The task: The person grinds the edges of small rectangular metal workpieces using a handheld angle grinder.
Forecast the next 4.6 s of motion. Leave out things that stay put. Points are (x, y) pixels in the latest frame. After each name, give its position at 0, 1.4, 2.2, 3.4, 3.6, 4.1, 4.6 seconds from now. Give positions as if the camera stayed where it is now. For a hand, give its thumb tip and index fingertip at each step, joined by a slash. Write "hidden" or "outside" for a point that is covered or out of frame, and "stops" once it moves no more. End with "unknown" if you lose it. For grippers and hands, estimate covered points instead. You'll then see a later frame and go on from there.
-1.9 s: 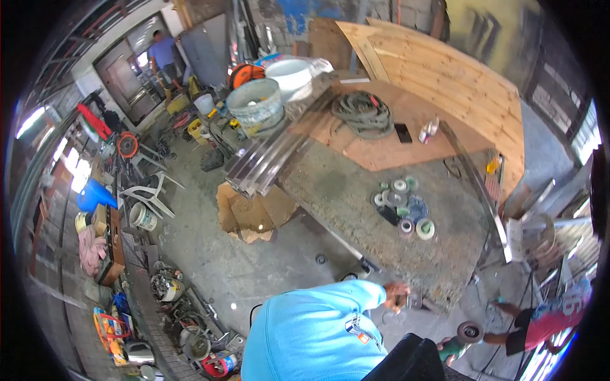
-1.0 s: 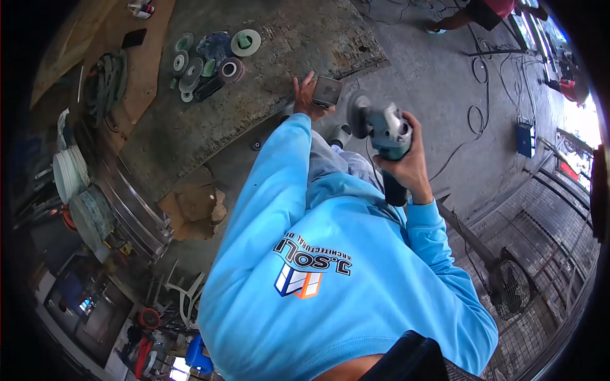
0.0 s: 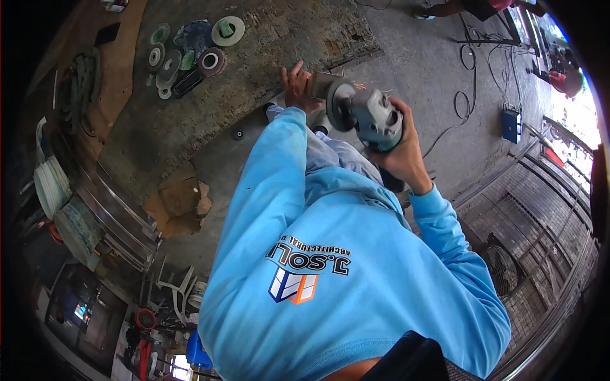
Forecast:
green and silver angle grinder: (372, 118) (363, 120) (369, 138) (369, 143) (370, 141) (367, 134) (369, 113)
right hand: (368, 149)/(387, 98) (370, 152)/(381, 98) (365, 171)/(386, 120) (368, 173)/(385, 121) (370, 174)/(385, 122) (373, 162)/(385, 112) (376, 143)/(387, 92)

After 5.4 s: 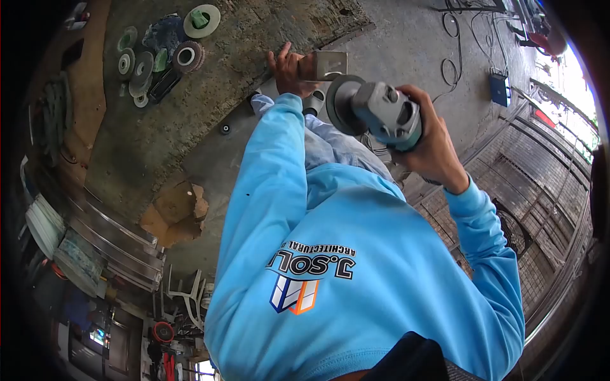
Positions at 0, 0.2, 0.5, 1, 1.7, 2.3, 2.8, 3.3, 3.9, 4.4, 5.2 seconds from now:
green and silver angle grinder: (381, 113) (387, 88) (384, 122) (382, 95) (379, 92) (379, 110) (382, 128) (381, 103) (398, 133) (374, 127) (381, 111)
short square metal tube: (326, 66) (319, 65) (326, 67) (305, 70) (280, 76) (291, 74) (294, 77) (290, 75) (306, 80) (314, 75) (317, 70)
left hand: (322, 78)/(312, 56) (321, 78)/(311, 58) (319, 79)/(309, 59) (317, 75)/(307, 60) (309, 65)/(302, 63) (318, 68)/(304, 62) (319, 72)/(306, 60) (321, 70)/(306, 65) (330, 73)/(311, 57) (324, 72)/(314, 58) (321, 76)/(313, 57)
right hand: (391, 142)/(400, 83) (394, 122)/(403, 66) (389, 153)/(401, 96) (378, 130)/(397, 73) (380, 128)/(399, 77) (381, 143)/(399, 90) (381, 157)/(397, 108) (384, 139)/(398, 86) (394, 163)/(415, 115) (378, 159)/(398, 108) (379, 142)/(406, 92)

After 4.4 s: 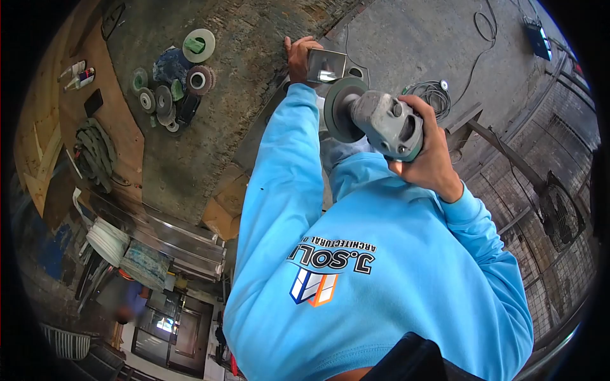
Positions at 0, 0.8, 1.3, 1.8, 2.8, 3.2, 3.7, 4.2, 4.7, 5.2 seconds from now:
green and silver angle grinder: (381, 122) (381, 104) (375, 116) (375, 129) (383, 100) (380, 117) (377, 111) (418, 120) (401, 120) (385, 118)
short square metal tube: (325, 66) (328, 59) (336, 59) (336, 62) (315, 64) (320, 66) (314, 66) (311, 73) (320, 60) (330, 58)
left hand: (336, 59)/(319, 48) (334, 63)/(318, 48) (335, 64)/(320, 48) (335, 64)/(321, 48) (331, 56)/(318, 46) (334, 59)/(323, 48) (338, 60)/(323, 49) (340, 73)/(318, 65) (337, 67)/(319, 46) (334, 63)/(320, 45)
right hand: (393, 154)/(402, 96) (390, 137)/(403, 78) (391, 147)/(395, 87) (387, 161)/(392, 101) (384, 137)/(403, 80) (382, 147)/(399, 95) (374, 142)/(395, 87) (414, 150)/(436, 101) (402, 155)/(422, 100) (392, 153)/(406, 94)

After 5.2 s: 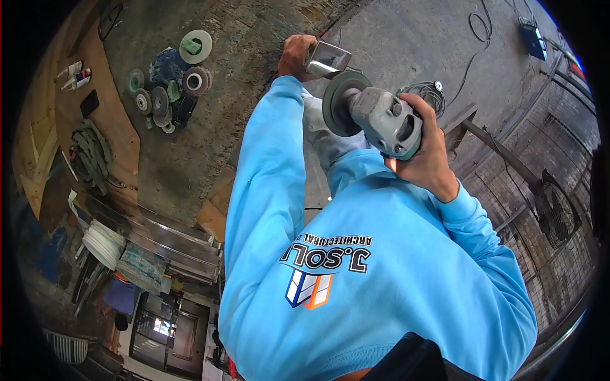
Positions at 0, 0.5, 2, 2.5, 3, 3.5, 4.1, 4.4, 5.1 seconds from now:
green and silver angle grinder: (381, 119) (372, 122) (369, 127) (366, 127) (377, 103) (377, 104) (382, 101) (370, 115) (425, 125)
left hand: (330, 65)/(316, 47) (332, 64)/(316, 45) (329, 67)/(318, 45) (330, 63)/(317, 39) (334, 66)/(321, 41) (335, 63)/(320, 39) (335, 63)/(319, 40) (335, 62)/(318, 39) (341, 73)/(321, 51)
right hand: (388, 153)/(402, 95) (390, 154)/(397, 92) (392, 163)/(388, 97) (389, 160)/(387, 95) (394, 141)/(398, 76) (395, 142)/(397, 77) (378, 136)/(404, 82) (372, 145)/(394, 92) (416, 153)/(448, 111)

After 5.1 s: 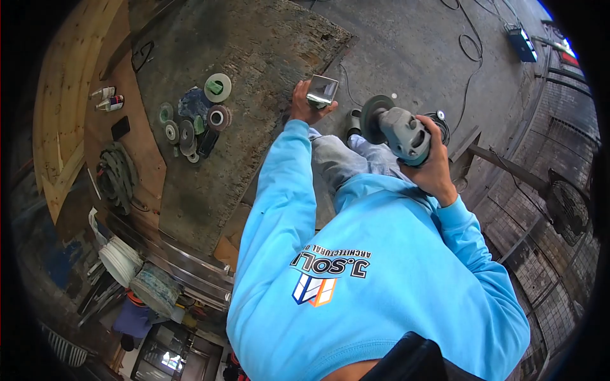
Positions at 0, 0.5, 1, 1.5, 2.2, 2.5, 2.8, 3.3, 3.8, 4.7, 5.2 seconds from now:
green and silver angle grinder: (401, 133) (397, 140) (363, 131) (363, 109) (452, 107) (424, 27) outside (386, 25) (409, 61) (330, 146) (341, 157)
short square metal tube: (322, 90) (308, 118) (310, 101) (296, 108) (327, 94) (315, 117) (296, 128) (297, 124) (298, 120) (307, 116) (312, 116)
left hand: (338, 107)/(319, 89) (336, 109)/(310, 106) (325, 100)/(301, 94) (323, 113)/(310, 113) (335, 112)/(321, 98) (324, 138)/(314, 129) (316, 134)/(304, 132) (314, 123)/(301, 126) (318, 111)/(289, 119) (312, 116)/(290, 113) (306, 116)/(291, 114)
right hand: (400, 161)/(417, 116) (399, 167)/(408, 120) (373, 160)/(365, 103) (373, 139)/(367, 86) (442, 110)/(469, 84) (383, 39)/(381, 13) (370, 13)/outside (376, 34)/outside (402, 79)/(406, 25) (351, 169)/(322, 119) (362, 180)/(334, 130)

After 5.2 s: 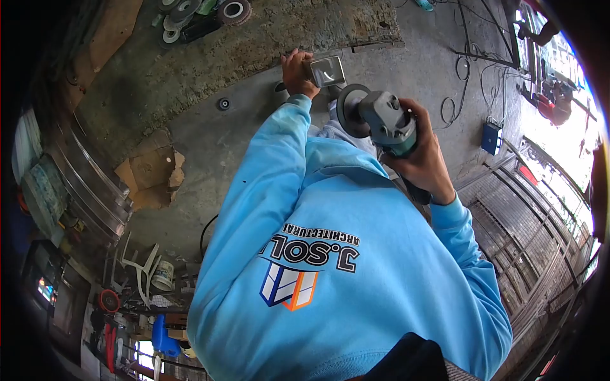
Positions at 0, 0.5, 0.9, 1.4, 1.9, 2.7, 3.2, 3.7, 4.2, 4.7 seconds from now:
green and silver angle grinder: (385, 123) (367, 99) (382, 123) (381, 118) (376, 100) (376, 97) (386, 125) (382, 114) stops
short square metal tube: (326, 71) (318, 68) (329, 70) (323, 71) (313, 71) (309, 71) (317, 73) stops
right hand: (386, 154)/(401, 98) (379, 134)/(389, 77) (381, 156)/(399, 99) (379, 150)/(397, 94) (373, 136)/(393, 78) (374, 137)/(392, 76) (385, 159)/(399, 100) (382, 150)/(393, 90) (383, 150)/(393, 89) (381, 143)/(393, 87)

